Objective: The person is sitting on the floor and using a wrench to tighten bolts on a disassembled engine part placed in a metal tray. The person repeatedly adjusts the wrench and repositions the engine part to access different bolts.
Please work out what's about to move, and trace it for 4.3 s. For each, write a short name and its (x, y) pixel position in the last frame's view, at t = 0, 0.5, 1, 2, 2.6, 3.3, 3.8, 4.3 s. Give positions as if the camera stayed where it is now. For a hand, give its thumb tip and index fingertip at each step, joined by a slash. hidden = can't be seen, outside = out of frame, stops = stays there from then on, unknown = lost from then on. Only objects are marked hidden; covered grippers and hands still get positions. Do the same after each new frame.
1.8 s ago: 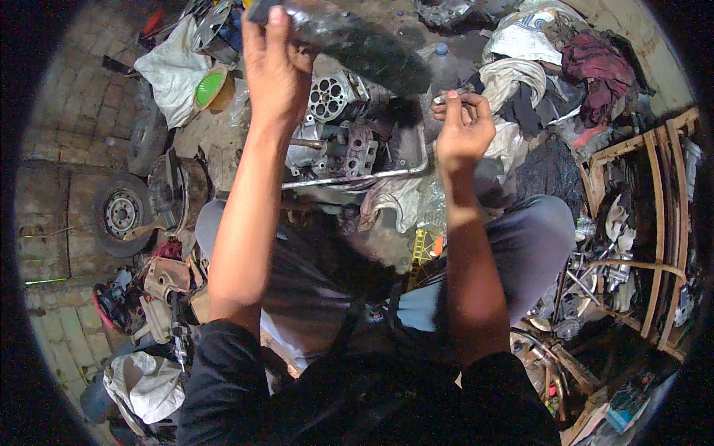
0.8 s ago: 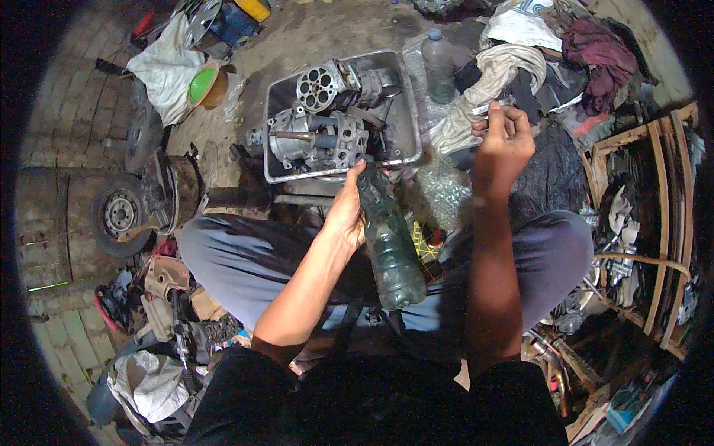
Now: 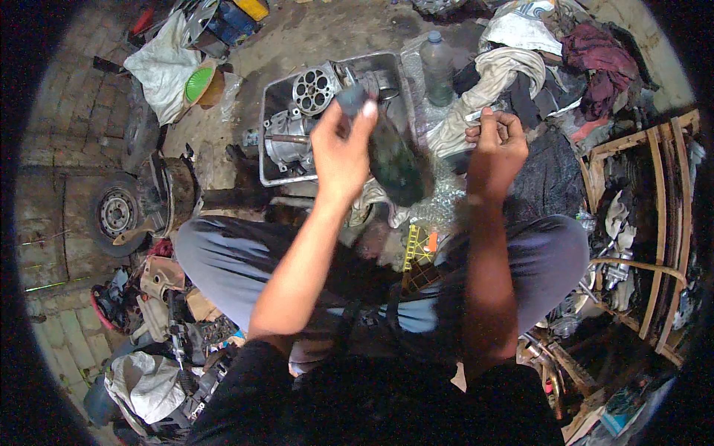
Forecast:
dark plastic bottle with blue cap: (389, 151) (382, 82) (387, 100) stops
small metal hand tool: (473, 117) (459, 121) (418, 144) (408, 150) (365, 136) (353, 141) (351, 142) (350, 135)
left hand: (369, 104)/(369, 100) (388, 53)/(375, 51) (399, 84)/(387, 69) (326, 114)/(326, 118) (323, 126)/(332, 123) stops
right hand: (482, 110)/(484, 115) (450, 119)/(463, 110) (410, 145)/(418, 141) (404, 151)/(405, 139) (368, 146)/(371, 137) (353, 152)/(358, 146) (355, 149)/(358, 144) (353, 140)/(354, 135)

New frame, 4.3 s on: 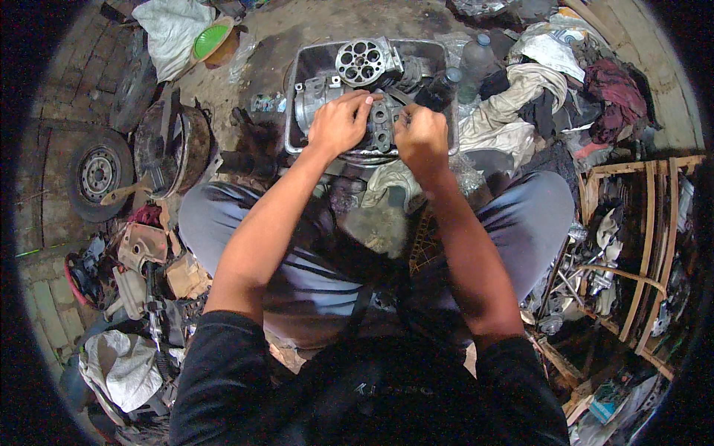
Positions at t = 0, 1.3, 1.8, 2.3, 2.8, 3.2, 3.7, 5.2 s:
small metal hand tool: (399, 114) (401, 118) (400, 117) (396, 116) (412, 117) (402, 126) (399, 132) (403, 126)
right hand: (401, 119)/(405, 114) (403, 124)/(406, 121) (405, 118)/(407, 109) (397, 125)/(402, 110) (413, 125)/(417, 112) (404, 136)/(405, 121) (399, 138)/(399, 130) (409, 134)/(410, 129)

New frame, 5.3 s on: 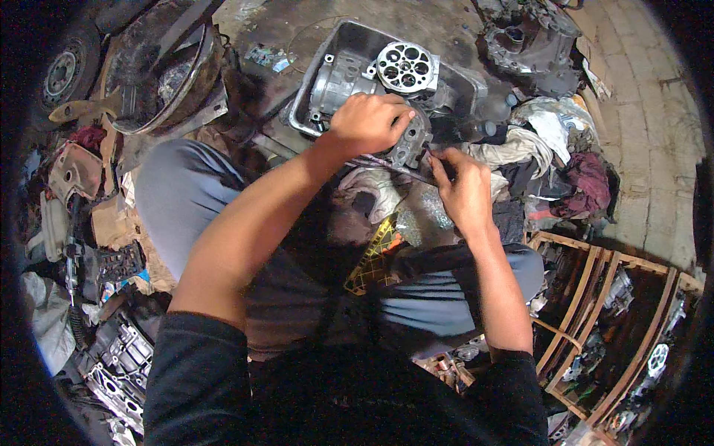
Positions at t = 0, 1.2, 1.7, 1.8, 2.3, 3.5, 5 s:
small metal hand tool: (428, 152) (424, 153) (429, 149) (428, 148) (406, 149) (433, 149) (412, 156)
left hand: (411, 117)/(406, 114) (413, 117)/(404, 116) (397, 109)/(400, 107) stops
right hand: (433, 163)/(435, 157) (428, 161)/(431, 156) (434, 159)/(434, 152) (432, 159)/(434, 150) (411, 159)/(410, 157) (430, 154)/(426, 154) (409, 163)/(417, 160)

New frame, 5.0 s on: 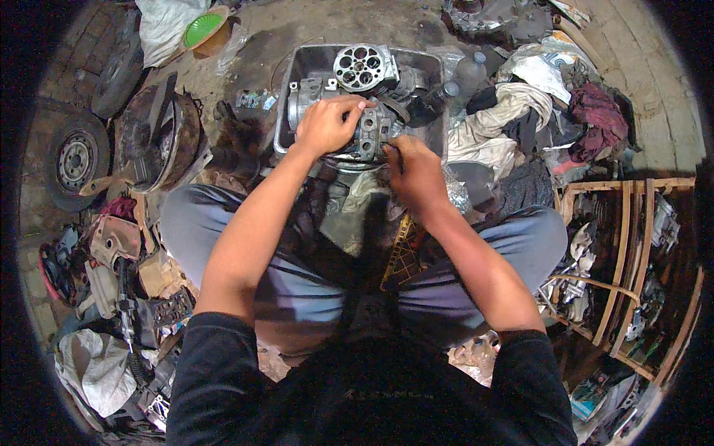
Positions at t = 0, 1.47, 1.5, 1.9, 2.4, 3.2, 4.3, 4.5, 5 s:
small metal hand tool: (387, 144) (389, 130) (388, 130) (392, 133) (411, 127) (394, 145) (395, 142) (391, 144) (385, 148)
right hand: (386, 151)/(393, 146) (396, 136)/(399, 132) (395, 136)/(399, 132) (395, 137)/(400, 135) (415, 129)/(413, 134) (393, 153)/(399, 151) (400, 146)/(405, 145) (398, 148)/(401, 147) (393, 160)/(391, 155)

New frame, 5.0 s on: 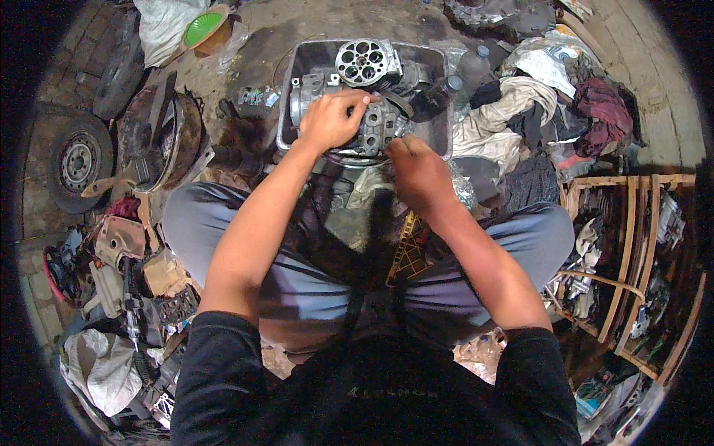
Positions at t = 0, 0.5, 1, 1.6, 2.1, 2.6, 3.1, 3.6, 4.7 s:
small metal hand tool: (389, 143) (405, 139) (386, 150) (405, 139) (410, 139) (403, 141) (405, 134) (410, 146) (411, 141)
right hand: (397, 155)/(395, 150) (407, 143)/(410, 144) (393, 156)/(393, 149) (410, 143)/(416, 143) (417, 142)/(420, 143) (413, 143)/(417, 144) (413, 135)/(416, 135) (416, 159)/(416, 145) (415, 148)/(418, 142)

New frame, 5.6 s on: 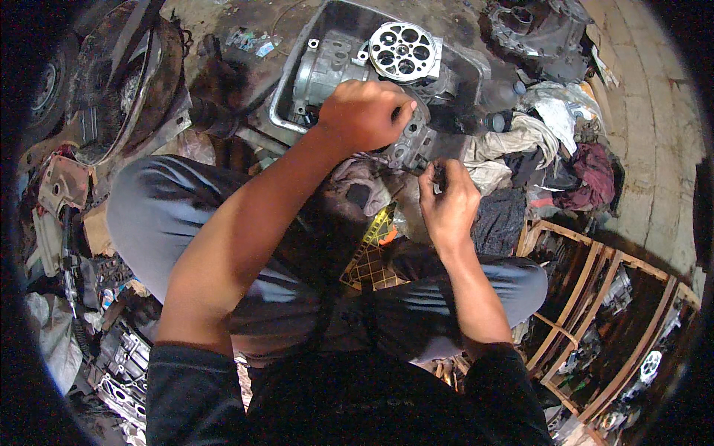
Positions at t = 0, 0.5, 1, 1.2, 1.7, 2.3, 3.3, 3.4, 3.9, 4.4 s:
dark plastic bottle with blue cap: (467, 120) (467, 120) (467, 120) (467, 120) (467, 120) (467, 120) (467, 120) (467, 120) (485, 124) (415, 229)
small metal hand tool: (426, 163) (428, 161) (432, 161) (431, 160) (441, 158) (428, 164) hidden hidden hidden hidden
right hand: (428, 170)/(437, 166) (429, 167)/(435, 167) (433, 164)/(439, 169) (428, 162)/(435, 162) (450, 166)/(453, 168) (428, 167)/(434, 171) (461, 135)/(481, 125) (450, 122)/(474, 120) (493, 112)/(504, 120) (442, 194)/(440, 192)

